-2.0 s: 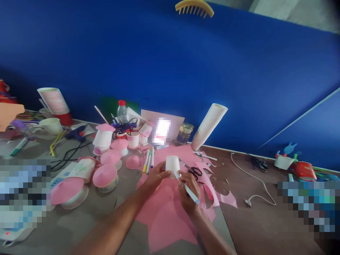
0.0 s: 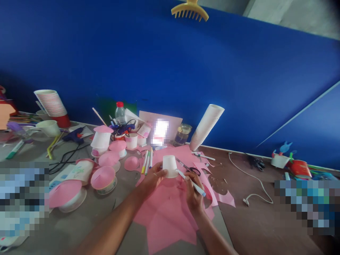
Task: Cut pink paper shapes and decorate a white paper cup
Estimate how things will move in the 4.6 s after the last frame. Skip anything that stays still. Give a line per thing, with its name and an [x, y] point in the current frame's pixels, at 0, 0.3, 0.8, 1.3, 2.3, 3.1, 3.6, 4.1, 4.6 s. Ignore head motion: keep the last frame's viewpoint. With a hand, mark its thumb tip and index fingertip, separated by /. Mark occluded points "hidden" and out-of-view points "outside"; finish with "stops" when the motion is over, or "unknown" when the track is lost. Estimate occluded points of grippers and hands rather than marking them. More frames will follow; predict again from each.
white paper cup: [169, 166] [170, 167] [171, 166] [180, 178] [183, 191] [186, 187] stops
white marker with light blue cap: [192, 183] [193, 186] [197, 179] [206, 195] hidden [196, 217] [191, 206] [191, 202] [186, 196]
left hand: [168, 171]/[170, 160] [168, 171]/[170, 161] [168, 171]/[169, 160] [173, 181]/[174, 167] [146, 157]/[150, 165] [153, 160]/[153, 170] [156, 161]/[157, 172] [156, 164]/[157, 173] [156, 168]/[158, 174]
right hand: [188, 177]/[185, 177] [188, 177]/[186, 181] [197, 175]/[192, 168] unknown

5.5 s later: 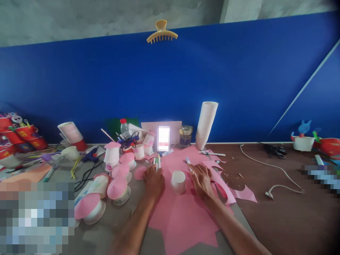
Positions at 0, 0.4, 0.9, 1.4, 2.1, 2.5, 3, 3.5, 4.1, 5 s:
white marker with light blue cap: [189, 164] [179, 167] stops
white marker with pale yellow cap: [159, 161] [159, 161] [160, 163] [184, 172] [178, 173] [169, 175] [170, 179] [168, 176] [168, 175] [173, 193]
left hand: [161, 175]/[163, 170] [161, 173]/[162, 173] [157, 170]/[157, 172] [167, 172]/[169, 174] [169, 171]/[169, 171] [168, 172]/[170, 175] [168, 171]/[171, 178] [168, 171]/[169, 177] [158, 165]/[159, 171] [175, 187]/[183, 193]
right hand: [192, 171]/[186, 165] [192, 171]/[189, 161] [192, 171]/[193, 160] [198, 170]/[194, 165] [191, 174]/[188, 175] [179, 184]/[179, 192] [177, 183]/[174, 196] [174, 184]/[174, 195] [170, 191]/[171, 203] [191, 174]/[190, 174]

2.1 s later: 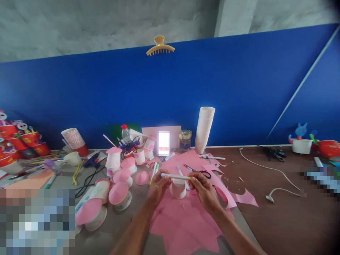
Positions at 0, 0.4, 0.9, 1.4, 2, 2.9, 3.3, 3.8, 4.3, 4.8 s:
white marker with pale yellow cap: [177, 177] [169, 179] [170, 182] [168, 179] [168, 179] [173, 196] [174, 197] [176, 197] [177, 197] [180, 195]
left hand: [169, 176]/[169, 176] [168, 176]/[170, 179] [169, 175]/[171, 182] [169, 175]/[170, 181] [158, 169]/[159, 175] [175, 191]/[183, 198] [178, 191]/[184, 198] [179, 190]/[186, 198] [181, 190]/[187, 198] [178, 185]/[186, 197]
right hand: [191, 177]/[188, 178] [179, 188]/[180, 196] [178, 187]/[174, 200] [175, 188]/[175, 199] [171, 195]/[172, 208] [191, 177]/[190, 178] [190, 179]/[190, 180] [191, 179]/[191, 182] [189, 181]/[189, 183] [188, 187]/[186, 186]

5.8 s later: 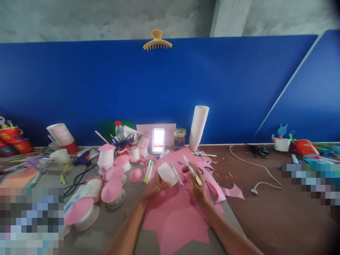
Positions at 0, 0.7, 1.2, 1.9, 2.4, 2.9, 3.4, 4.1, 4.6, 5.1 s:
white marker with pale yellow cap: [193, 171] [192, 197] [191, 198] [190, 197] [191, 198] [191, 197] [192, 197] [191, 197] [192, 194] [191, 197]
right hand: [191, 172]/[186, 166] [179, 185]/[178, 182] [179, 187]/[176, 182] [179, 186]/[176, 181] [178, 187]/[176, 183] [179, 186]/[176, 181] [180, 187]/[177, 182] [179, 187]/[176, 183] [181, 183]/[178, 179] [179, 187]/[176, 184]

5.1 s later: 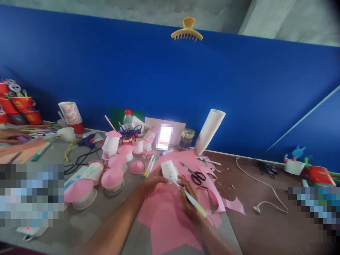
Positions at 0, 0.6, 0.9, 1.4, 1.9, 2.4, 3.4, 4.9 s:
white marker with pale yellow cap: [193, 200] [194, 196] [194, 198] [194, 199] [196, 195] [193, 201] [196, 194] [193, 200]
right hand: [180, 188]/[178, 184] [183, 183]/[181, 179] [182, 186]/[180, 181] [183, 186]/[181, 182] [184, 183]/[182, 180] [181, 188]/[178, 184] [185, 183]/[183, 179] [181, 188]/[178, 186]

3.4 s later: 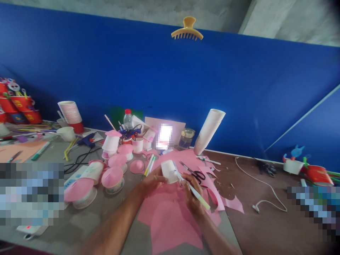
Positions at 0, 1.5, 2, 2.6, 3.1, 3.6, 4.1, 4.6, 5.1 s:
white marker with pale yellow cap: [195, 193] [192, 199] [196, 194] [191, 200] [197, 195] [196, 193] [196, 196] stops
right hand: [185, 182]/[183, 179] [180, 187]/[178, 185] [185, 182]/[183, 180] [179, 187]/[177, 185] [186, 182]/[184, 179] [185, 182]/[184, 179] [183, 184]/[182, 182] stops

